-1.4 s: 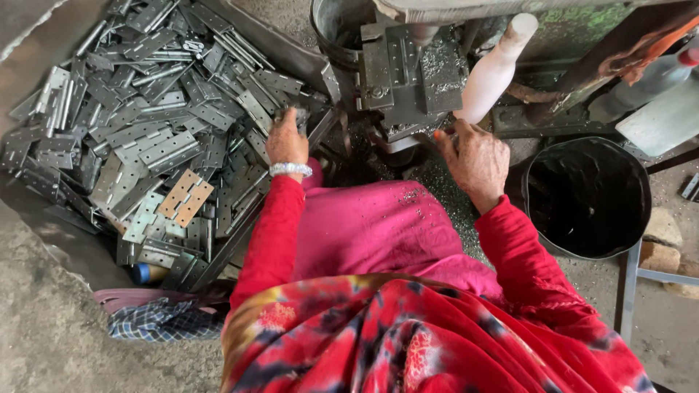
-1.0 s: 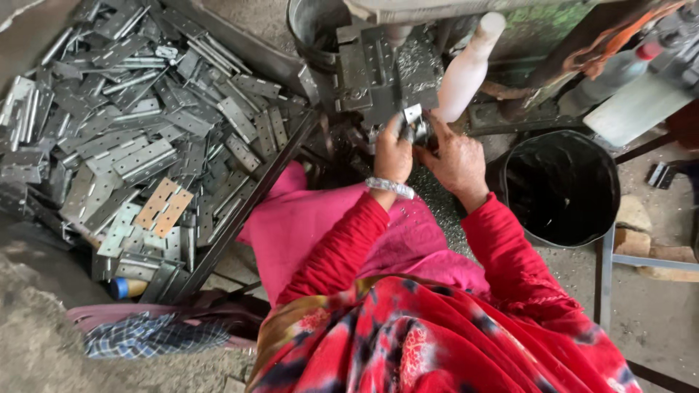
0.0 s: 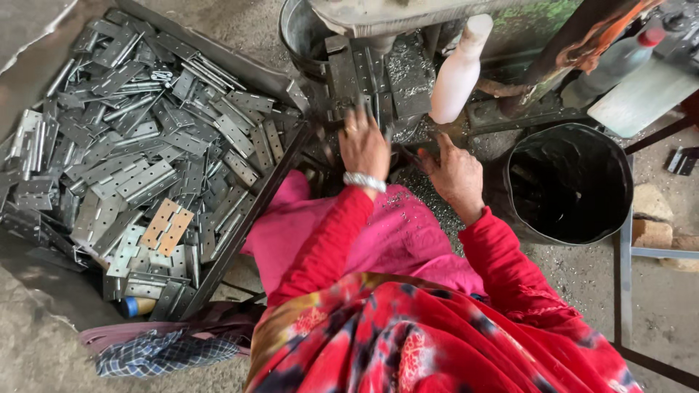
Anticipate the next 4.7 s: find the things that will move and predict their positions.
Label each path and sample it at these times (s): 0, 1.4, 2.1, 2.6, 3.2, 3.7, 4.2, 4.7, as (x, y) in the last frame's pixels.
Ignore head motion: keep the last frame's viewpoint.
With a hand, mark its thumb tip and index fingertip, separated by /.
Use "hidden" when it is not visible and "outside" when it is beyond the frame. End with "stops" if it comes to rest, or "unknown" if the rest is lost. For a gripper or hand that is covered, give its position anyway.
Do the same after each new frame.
steel butt hinge: (371, 107) (375, 71) (369, 73) (367, 65) (372, 90) (381, 87) (374, 93) (373, 86)
bent metal lever handle: (414, 158) (418, 163) (413, 158) (413, 158) (416, 158) (420, 162) (413, 155) (422, 170)
left hand: (386, 131)/(368, 108) (384, 110)/(375, 99) (379, 102)/(372, 89) (377, 97)/(372, 85) (375, 128)/(369, 103) (394, 101)/(390, 90) (389, 111)/(368, 96) (387, 110)/(371, 98)
right hand: (421, 149)/(438, 135) (426, 177)/(441, 191) (427, 169)/(442, 176) (426, 166)/(439, 176) (425, 147)/(439, 143) (427, 143)/(434, 140) (419, 140)/(431, 142) (433, 174)/(441, 185)

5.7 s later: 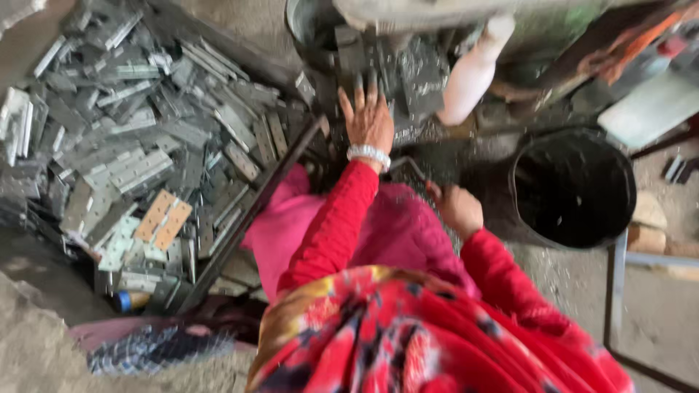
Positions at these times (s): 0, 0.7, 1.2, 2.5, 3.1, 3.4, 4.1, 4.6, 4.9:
steel butt hinge: hidden hidden (224, 122) (379, 109) (375, 79) (374, 73) (372, 53) (371, 47) (375, 101)
bent metal lever handle: (421, 175) (416, 171) (413, 159) (414, 162) (416, 170) (415, 170) (416, 162) (418, 165) (420, 169)
left hand: (382, 104)/(376, 91) (384, 121)/(379, 101) (272, 132)/(238, 119) (391, 135)/(379, 115) (390, 108)/(373, 94) (384, 100)/(374, 89) (379, 97)/(373, 83) (378, 81)/(372, 70) (380, 141)/(375, 115)
right hand: (425, 181)/(437, 194) (429, 180)/(442, 180) (423, 143)/(439, 140) (422, 153)/(438, 151) (426, 176)/(436, 183) (425, 174)/(441, 180) (421, 176)/(435, 183) (422, 180)/(435, 185) (432, 146)/(443, 132)

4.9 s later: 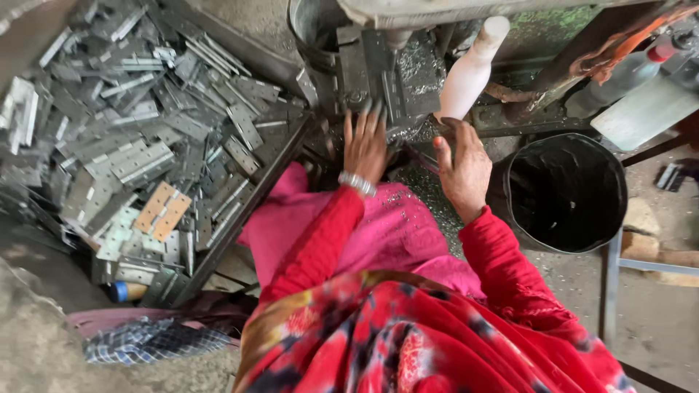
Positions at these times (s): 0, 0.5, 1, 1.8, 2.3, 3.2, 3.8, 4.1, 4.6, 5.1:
steel butt hinge: (383, 94) (400, 80) (388, 96) (387, 68) (379, 52) hidden hidden hidden hidden hidden
steel butt hinge: hidden hidden hidden hidden hidden hidden (245, 102) (297, 101) (420, 129) (422, 138)
bent metal lever handle: (425, 160) (426, 167) (414, 147) (422, 161) (418, 161) (424, 173) (415, 150) (416, 147) (434, 162) (434, 162)
left hand: (386, 134)/(382, 107) (414, 91)/(417, 70) (400, 121)/(381, 104) (393, 90)/(385, 79) (384, 83)/(378, 68) (371, 140)/(371, 119) (255, 112)/(252, 113) (295, 107)/(290, 104) (430, 140)/(422, 122) (427, 146)/(420, 126)
right hand: (438, 137)/(449, 125) (434, 150)/(447, 150) (421, 152)/(440, 149) (432, 163)/(442, 179) (426, 168)/(441, 181) (435, 172)/(451, 172) (426, 132)/(440, 126) (426, 137)/(438, 122) (428, 160)/(437, 126) (433, 158)/(431, 134)

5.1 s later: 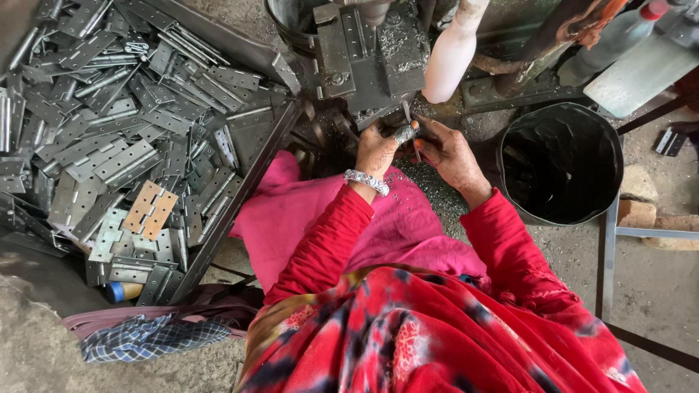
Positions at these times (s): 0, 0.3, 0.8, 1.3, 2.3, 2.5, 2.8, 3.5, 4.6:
steel butt hinge: (404, 123) (404, 125) (398, 133) (354, 132) (364, 131) (363, 131) (364, 131) (387, 129) (368, 67)
bent metal lever handle: (428, 140) (428, 140) (428, 140) (428, 140) (428, 140) (428, 140) (428, 140) (412, 149) (410, 152)
left hand: (410, 131)/(402, 111) (410, 129)/(405, 116) (392, 124)/(394, 129) (344, 127)/(355, 131) (376, 136)/(375, 132) (376, 136)/(374, 131) (375, 134)/(372, 132) (378, 116)/(376, 109) (374, 94)/(365, 79)
right hand: (416, 143)/(413, 118) (419, 143)/(414, 120) (406, 154)/(401, 127) (362, 159)/(365, 112) (379, 158)/(370, 119) (380, 159)/(369, 120) (380, 161)/(372, 120) (421, 134)/(429, 100) (417, 160)/(431, 175)

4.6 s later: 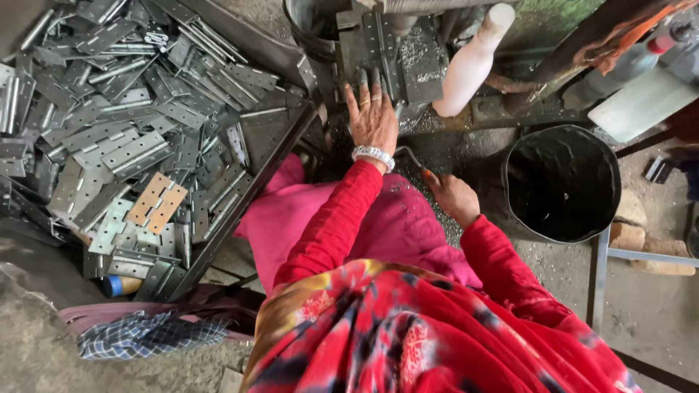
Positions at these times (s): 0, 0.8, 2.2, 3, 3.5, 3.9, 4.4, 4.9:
steel butt hinge: (383, 80) (378, 60) (372, 42) (394, 80) (379, 110) (378, 80) (377, 74) (373, 62)
bent metal lever handle: (419, 165) (419, 166) (416, 168) (413, 155) (411, 153) (410, 154) (410, 155) (411, 160)
left hand: (388, 106)/(379, 91) (390, 89)/(375, 74) (404, 84)/(373, 61) (392, 98)/(398, 78) (394, 127)/(378, 106) (387, 94)/(373, 79) (388, 102)/(376, 90) (382, 93)/(374, 82)
right hand: (426, 173)/(438, 189) (427, 160)/(444, 179) (424, 168)/(437, 184) (416, 155)/(438, 163) (415, 161)/(438, 167) (416, 163)/(437, 170) (424, 161)/(436, 174) (424, 167)/(439, 183)

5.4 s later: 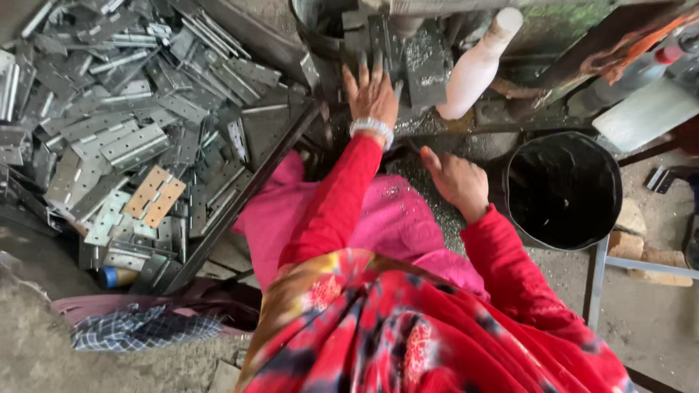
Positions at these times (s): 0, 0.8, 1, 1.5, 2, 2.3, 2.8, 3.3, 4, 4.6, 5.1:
steel butt hinge: hidden hidden hidden (254, 73) (316, 114) (388, 89) (387, 84) (385, 74) (389, 81) (381, 53) (383, 42)
bent metal lever handle: (416, 151) (423, 153) (420, 148) (424, 150) (419, 150) (420, 152) (417, 150) (418, 157) (420, 167) stops
left hand: (398, 87)/(382, 74) (269, 113)/(264, 92) (273, 109)/(268, 103) (270, 78)/(272, 83) (303, 110)/(303, 103) (386, 99)/(383, 77) (393, 105)/(383, 87) (397, 98)/(383, 82) (395, 105)/(386, 92) (392, 95)/(384, 77) (387, 85)/(381, 68)
right hand: (428, 161)/(444, 176) (437, 136)/(450, 138) (431, 133)/(446, 139) (435, 135)/(445, 137) (431, 137)/(446, 143) (431, 142)/(446, 147) (427, 142)/(443, 145) (426, 158)/(443, 159) (432, 173)/(440, 188) (428, 174)/(436, 185) (428, 172)/(435, 182)

